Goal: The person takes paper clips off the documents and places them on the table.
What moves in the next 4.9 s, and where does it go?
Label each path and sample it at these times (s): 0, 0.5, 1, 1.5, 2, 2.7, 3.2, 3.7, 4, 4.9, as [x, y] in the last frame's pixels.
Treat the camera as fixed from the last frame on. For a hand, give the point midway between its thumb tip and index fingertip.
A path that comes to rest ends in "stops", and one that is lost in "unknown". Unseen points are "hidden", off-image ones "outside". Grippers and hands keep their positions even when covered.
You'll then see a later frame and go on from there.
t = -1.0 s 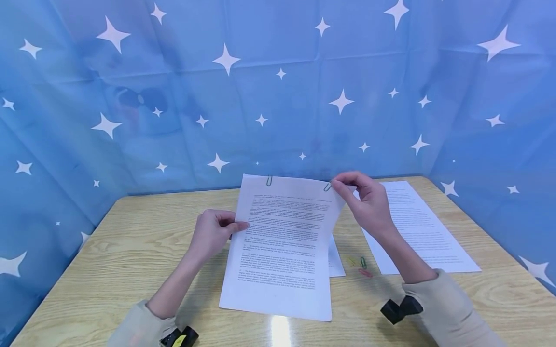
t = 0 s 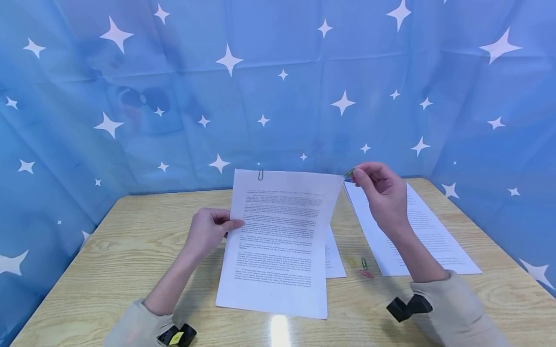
green paper clip: [349, 174] [348, 181] [349, 203] [350, 225] [354, 246] [356, 270] stops
right hand: [362, 173] [361, 180] [359, 203] [358, 225] [360, 246] [363, 265] [366, 252] [358, 231] [345, 216] [305, 184]

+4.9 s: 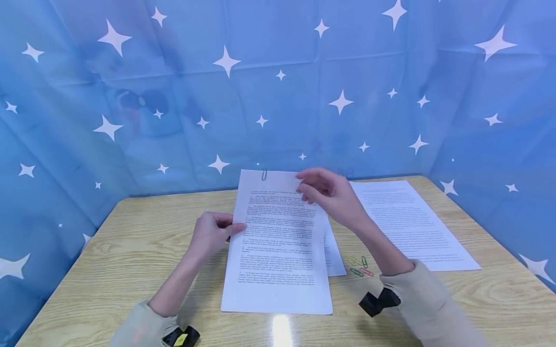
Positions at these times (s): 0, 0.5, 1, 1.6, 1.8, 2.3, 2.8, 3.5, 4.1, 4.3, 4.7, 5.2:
green paper clip: [264, 175] [269, 178] [273, 180] [273, 184] [272, 183] [279, 176] [294, 181] [321, 210] [344, 230] [349, 236] [359, 251] [366, 262]
right hand: [305, 184] [287, 178] [282, 180] [283, 183] [283, 182] [290, 174] [303, 179] [329, 208] [351, 228] [355, 235] [367, 248] [373, 262]

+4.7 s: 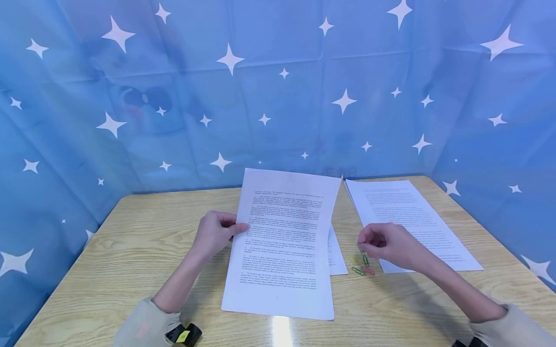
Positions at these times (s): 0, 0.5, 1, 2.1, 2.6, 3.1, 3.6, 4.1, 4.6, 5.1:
stack of printed white pages: [282, 239] [282, 238] [282, 238] [281, 237] [281, 234] [278, 227] [269, 220] [252, 214] [233, 211] [216, 215]
green paper clip: [361, 251] [367, 262] [370, 269] stops
left hand: [254, 227] [254, 227] [253, 226] [252, 224] [250, 222] [246, 218] [238, 212] [222, 206] [203, 202] [185, 205]
right hand: [368, 248] [375, 261] [377, 258] [348, 210] [332, 205] [332, 217] [323, 216] [306, 210] [285, 207] [263, 210]

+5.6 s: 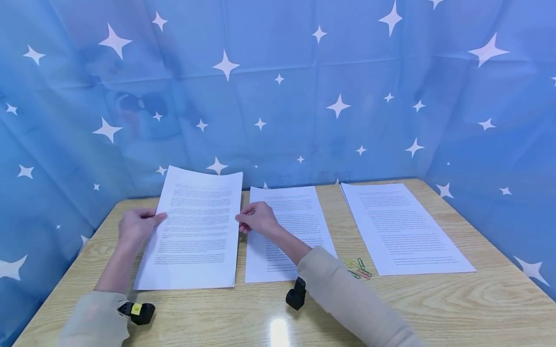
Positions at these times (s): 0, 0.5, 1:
stack of printed white pages: [196, 227] [189, 235] hidden

